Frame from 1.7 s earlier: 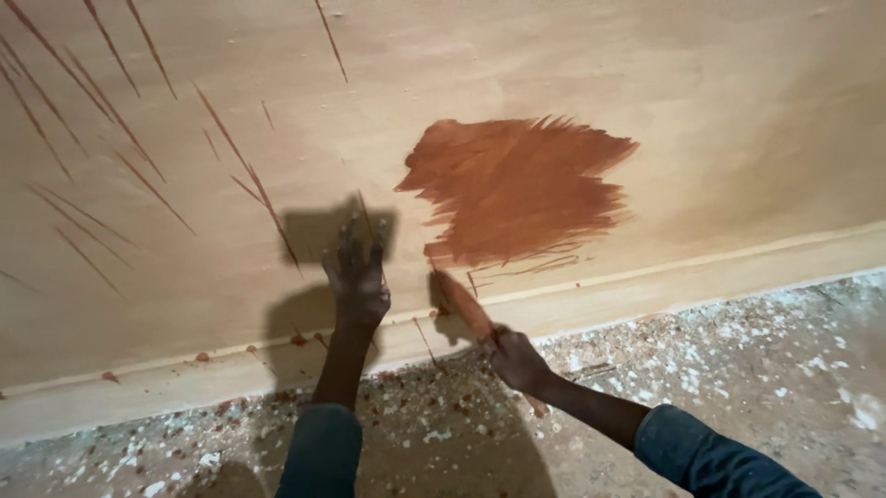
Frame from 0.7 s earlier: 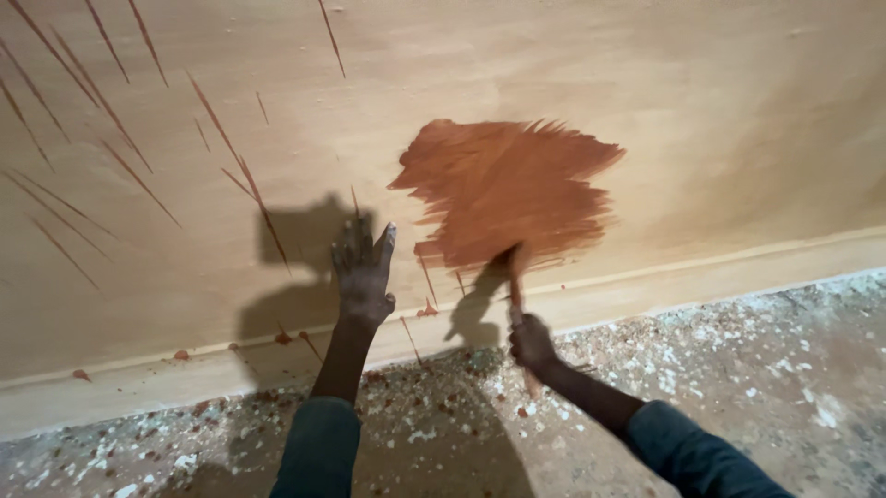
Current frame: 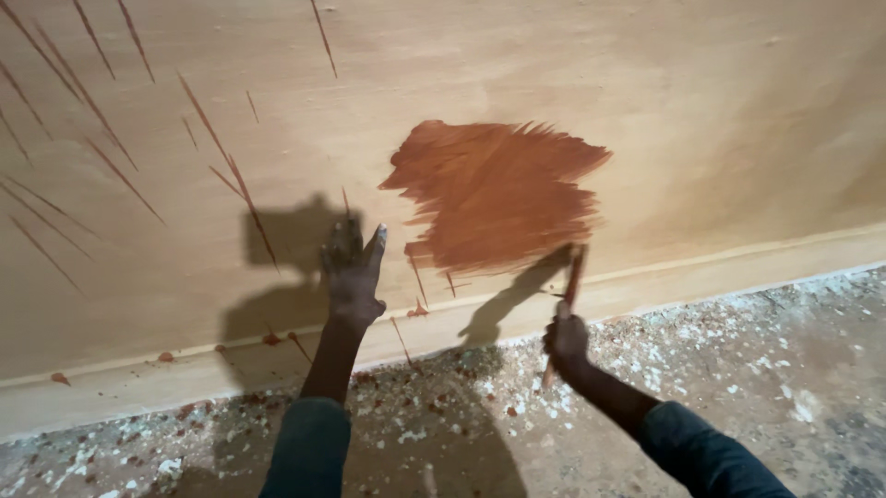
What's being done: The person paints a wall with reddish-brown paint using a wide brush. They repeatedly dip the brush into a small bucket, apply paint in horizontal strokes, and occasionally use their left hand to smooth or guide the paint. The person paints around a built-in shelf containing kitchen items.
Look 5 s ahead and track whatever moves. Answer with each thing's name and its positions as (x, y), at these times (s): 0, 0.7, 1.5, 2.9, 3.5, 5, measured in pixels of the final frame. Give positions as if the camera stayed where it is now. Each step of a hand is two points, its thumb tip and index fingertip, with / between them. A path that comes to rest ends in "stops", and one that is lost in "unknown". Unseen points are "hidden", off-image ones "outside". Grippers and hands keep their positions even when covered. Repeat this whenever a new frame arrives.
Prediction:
wide paint brush: (568, 300) (477, 321) (609, 295) (573, 266) (461, 256) (572, 224)
left hand: (383, 307)/(382, 227) (387, 314)/(380, 231) (406, 301)/(386, 233) (371, 296)/(398, 244) (363, 280)/(356, 218) (393, 276)/(383, 215)
right hand: (564, 303)/(556, 322) (474, 332)/(472, 343) (601, 301)/(601, 319) (564, 275)/(567, 285) (475, 286)/(475, 272) (563, 236)/(560, 256)

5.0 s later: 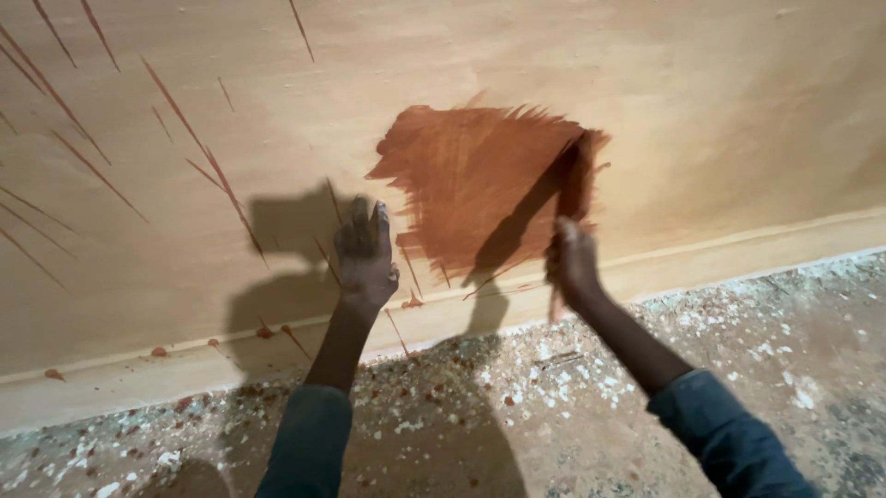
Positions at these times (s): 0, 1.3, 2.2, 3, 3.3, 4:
wide paint brush: (572, 208) (511, 285) (612, 279) (473, 307) (548, 292) (501, 222)
left hand: (392, 262)/(380, 200) (390, 261)/(380, 203) (395, 277)/(378, 219) (369, 269)/(378, 226) (370, 285)/(374, 228) (371, 293)/(371, 234)
right hand: (563, 221)/(559, 240) (506, 288)/(504, 314) (599, 279)/(587, 303) (481, 323)/(483, 335) (539, 304)/(540, 323) (487, 245)/(486, 260)

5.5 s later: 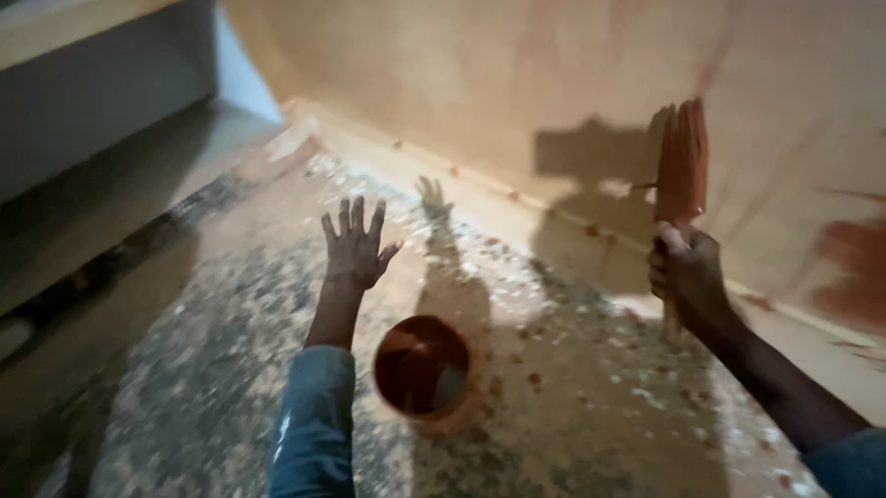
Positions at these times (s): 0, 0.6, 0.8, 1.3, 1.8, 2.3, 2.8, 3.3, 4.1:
wide paint brush: (678, 201) (451, 358) (445, 375) (427, 382) (432, 350) (430, 347) (450, 356) (472, 363) (462, 341)
left hand: (396, 246)/(379, 203) (361, 411)/(383, 322) (362, 417)/(386, 337) (357, 426)/(379, 350) (349, 437)/(377, 333) (352, 434)/(372, 329) (359, 423)/(374, 328) (355, 420)/(386, 323) (366, 409)/(375, 328)
right hand: (662, 229)/(662, 249) (481, 372)/(478, 362) (474, 375)/(478, 367) (446, 378)/(452, 381) (463, 344)/(465, 335) (488, 356)/(502, 339) (470, 353)/(502, 380) (486, 362)/(527, 392) (510, 371)/(505, 354)

